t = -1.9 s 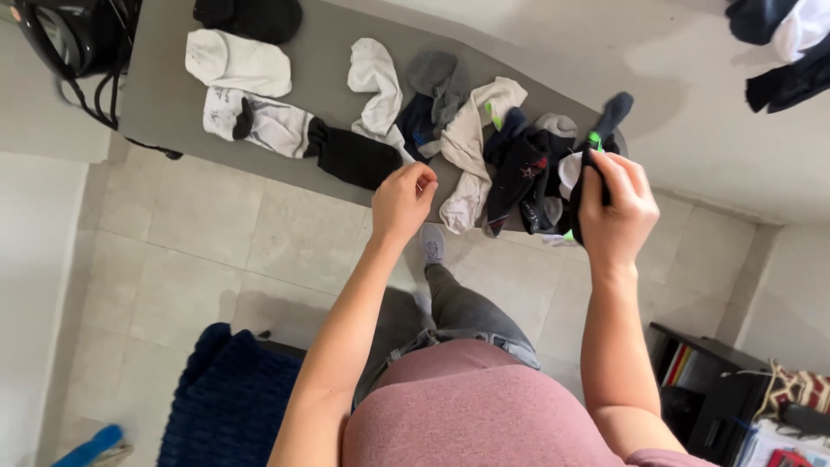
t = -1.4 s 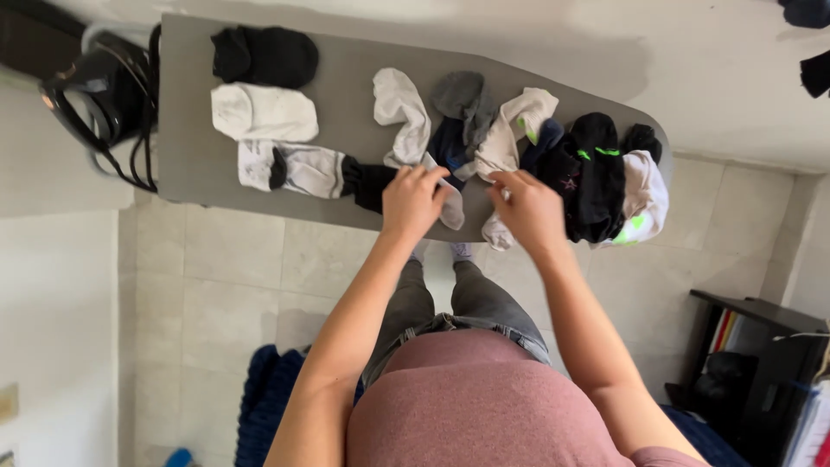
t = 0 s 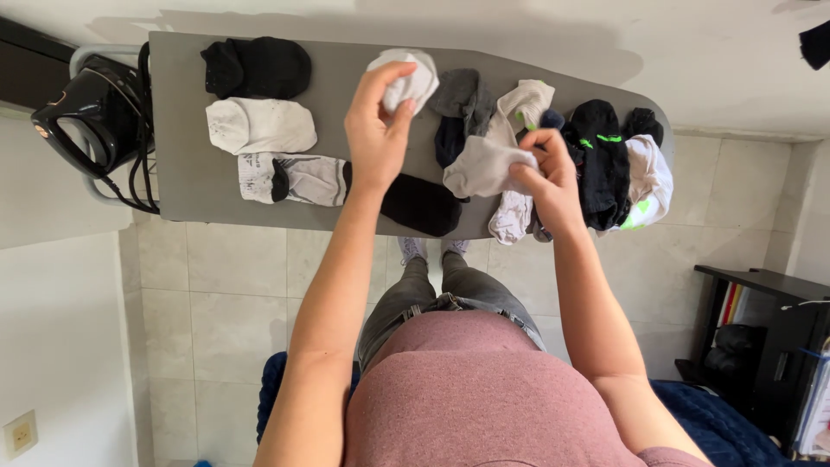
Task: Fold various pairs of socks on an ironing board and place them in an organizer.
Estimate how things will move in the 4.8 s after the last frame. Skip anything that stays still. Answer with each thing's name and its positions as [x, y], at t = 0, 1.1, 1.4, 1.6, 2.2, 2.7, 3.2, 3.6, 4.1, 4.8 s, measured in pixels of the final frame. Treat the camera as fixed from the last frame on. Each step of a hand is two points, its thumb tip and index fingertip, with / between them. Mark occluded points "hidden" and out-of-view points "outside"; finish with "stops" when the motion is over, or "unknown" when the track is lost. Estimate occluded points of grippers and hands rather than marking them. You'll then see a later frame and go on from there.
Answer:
light gray ankle sock: [405, 80] [427, 161] [418, 157] [421, 161] [429, 166] [408, 196] [426, 201] [426, 186] [400, 115] [398, 124]
light gray ankle sock: [486, 167] [462, 114] [440, 150] [471, 138] [491, 139] [543, 143] stops
left hand: [412, 99]/[409, 68] [419, 193]/[421, 163] [427, 171]/[419, 173] [406, 154]/[401, 141] [431, 138]/[422, 126] [429, 168]/[424, 160] [427, 202]/[425, 182] [420, 186]/[417, 170] [393, 115]/[390, 113] [359, 117]/[366, 108]
right hand: [515, 168]/[523, 151] [471, 146]/[499, 103] [445, 187]/[457, 152] [493, 172]/[492, 135] [484, 178]/[480, 161] [457, 163]/[433, 130] [428, 183]/[430, 175] [420, 148]/[431, 155] [489, 104]/[435, 125] [478, 104]/[466, 104]

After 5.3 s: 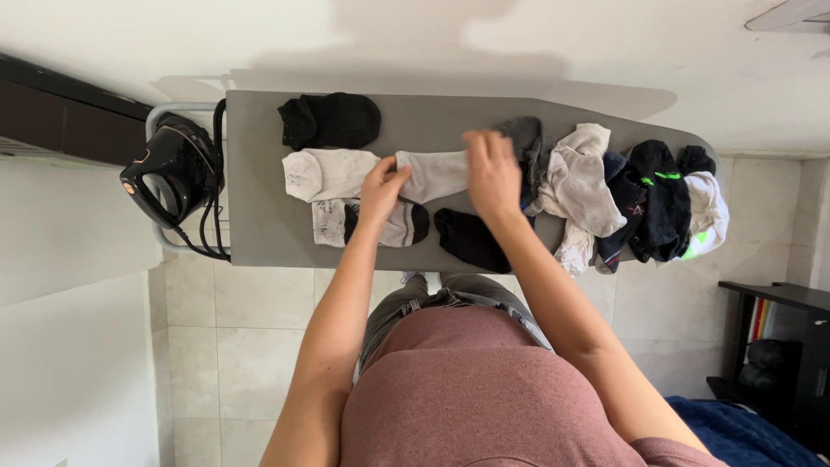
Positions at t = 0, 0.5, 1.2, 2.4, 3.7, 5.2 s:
light gray ankle sock: [582, 185] [582, 185] [589, 178] [520, 219] [435, 173] [427, 159]
left hand: [410, 165]/[408, 162] [412, 175]/[397, 155] [503, 177]/[507, 170] [500, 201]/[494, 196] [418, 175]/[412, 173] [418, 178]/[419, 159]
right hand: [470, 143]/[473, 134] [425, 175]/[431, 166] [580, 165]/[586, 159] [516, 164]/[490, 164] [462, 161]/[478, 150] [427, 172]/[436, 165]

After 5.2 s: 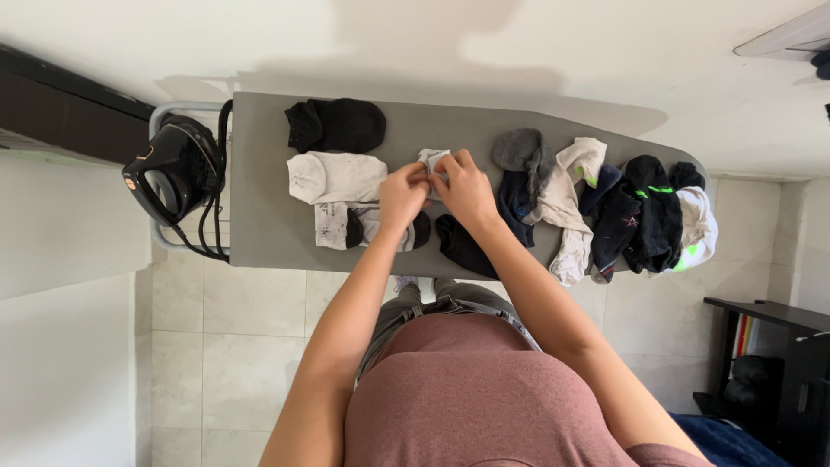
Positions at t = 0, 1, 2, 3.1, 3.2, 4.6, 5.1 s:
light gray ankle sock: [434, 166] [445, 155] [567, 336] [590, 421] [592, 418] outside outside
light gray ankle sock: [434, 163] [444, 153] [558, 328] [583, 416] [586, 414] outside outside
left hand: [423, 183]/[424, 164] [445, 158]/[439, 163] [562, 279]/[565, 290] [623, 425]/[632, 418] [615, 418]/[625, 414] [612, 390]/[620, 383] [487, 266]/[492, 258]
right hand: [432, 177]/[441, 170] [450, 172]/[460, 157] [569, 327]/[573, 305] [602, 426]/[599, 417] [606, 424]/[604, 417] [619, 411]/[624, 399] [534, 270]/[535, 261]

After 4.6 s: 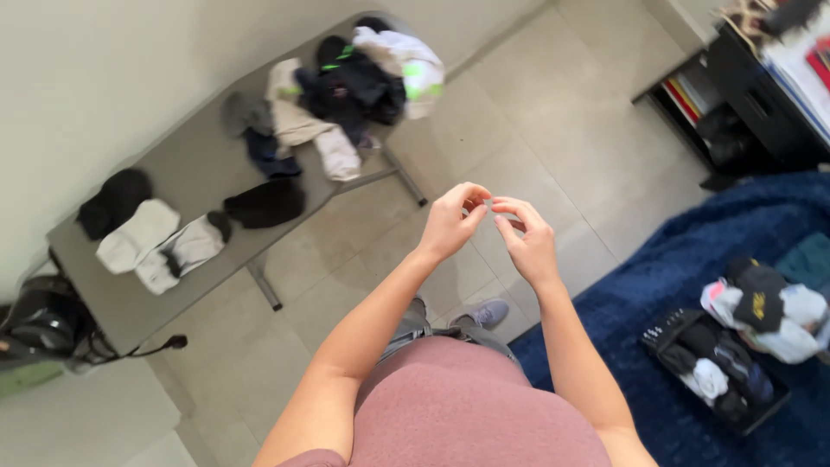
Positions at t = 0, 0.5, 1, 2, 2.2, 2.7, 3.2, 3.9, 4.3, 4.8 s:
long off-white sock with green stripes: [298, 123] [298, 123] [298, 123] [275, 10] [361, 14] [321, 29] [349, 24] [258, 39] [197, 146] [180, 206]
gray and navy socks: [257, 132] [257, 132] [257, 132] [181, 142] [192, 140] [3, 158] stops
plain black ankle sock: [266, 204] [266, 204] [266, 204] [266, 204] [266, 204] [186, 221] [121, 181] [35, 92] stops
left hand: [485, 207]/[486, 196] [315, 192]/[314, 184] [201, 201]/[197, 200] [235, 158]/[207, 118] [245, 147]/[238, 128] [238, 212]/[227, 190] [231, 168]/[215, 159] [235, 160]/[238, 139] [85, 214]/[66, 204] [79, 263]/[53, 265]
right hand: [498, 217]/[494, 206] [332, 165]/[327, 158] [256, 178]/[244, 166] [251, 6]/outside [361, 3]/outside [311, 15]/outside outside outside [248, 110]/[252, 89] [224, 144]/[220, 114]

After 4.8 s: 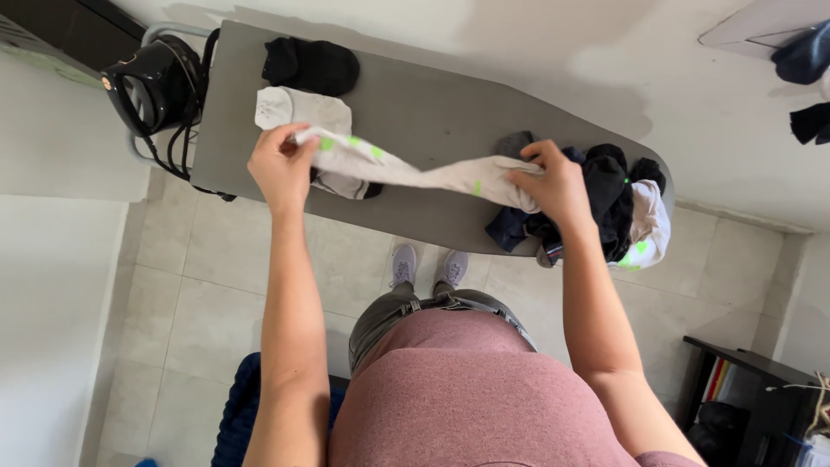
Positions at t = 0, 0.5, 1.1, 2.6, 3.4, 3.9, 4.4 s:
long off-white sock with green stripes: [425, 175] [410, 165] [402, 162] [474, 137] [531, 158] [535, 159] [537, 153]
left hand: [316, 139]/[299, 121] [301, 145]/[288, 144] [481, 158]/[485, 142] [464, 84]/[472, 97] [466, 182]/[467, 168] [490, 169]/[481, 159] [508, 174]/[496, 162]
right hand: [508, 176]/[528, 152] [503, 172]/[517, 158] [501, 160]/[496, 139] [508, 112]/[522, 147] [657, 89]/[632, 113] [630, 103]/[620, 119] [576, 112]/[578, 126]

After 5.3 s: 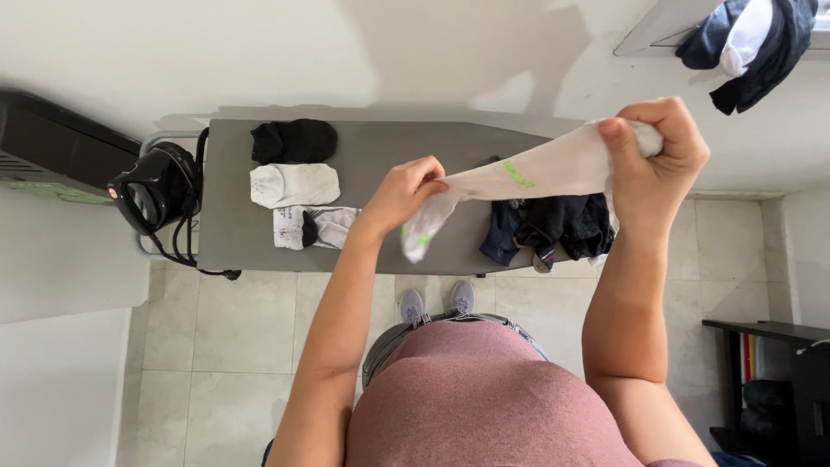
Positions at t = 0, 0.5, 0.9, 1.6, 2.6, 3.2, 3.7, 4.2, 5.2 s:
long off-white sock with green stripes: [512, 178] [534, 165] [546, 176] [505, 168] [425, 173] [418, 193] [434, 187] [436, 188] [396, 225]
left hand: [448, 185]/[439, 181] [422, 183]/[409, 175] [453, 193]/[437, 206] [369, 121]/[362, 124] [287, 174]/[276, 162] [318, 218]/[313, 222] [351, 217]/[323, 216] [341, 199]/[326, 203] [287, 213]/[272, 211]
right hand: [604, 113]/[620, 135] [630, 119]/[640, 142] [613, 132]/[625, 154] [669, 151]/[670, 174] [574, 184]/[573, 173] [511, 214]/[503, 217] [529, 205]/[537, 190] [546, 196]/[540, 192] [501, 219]/[494, 184]

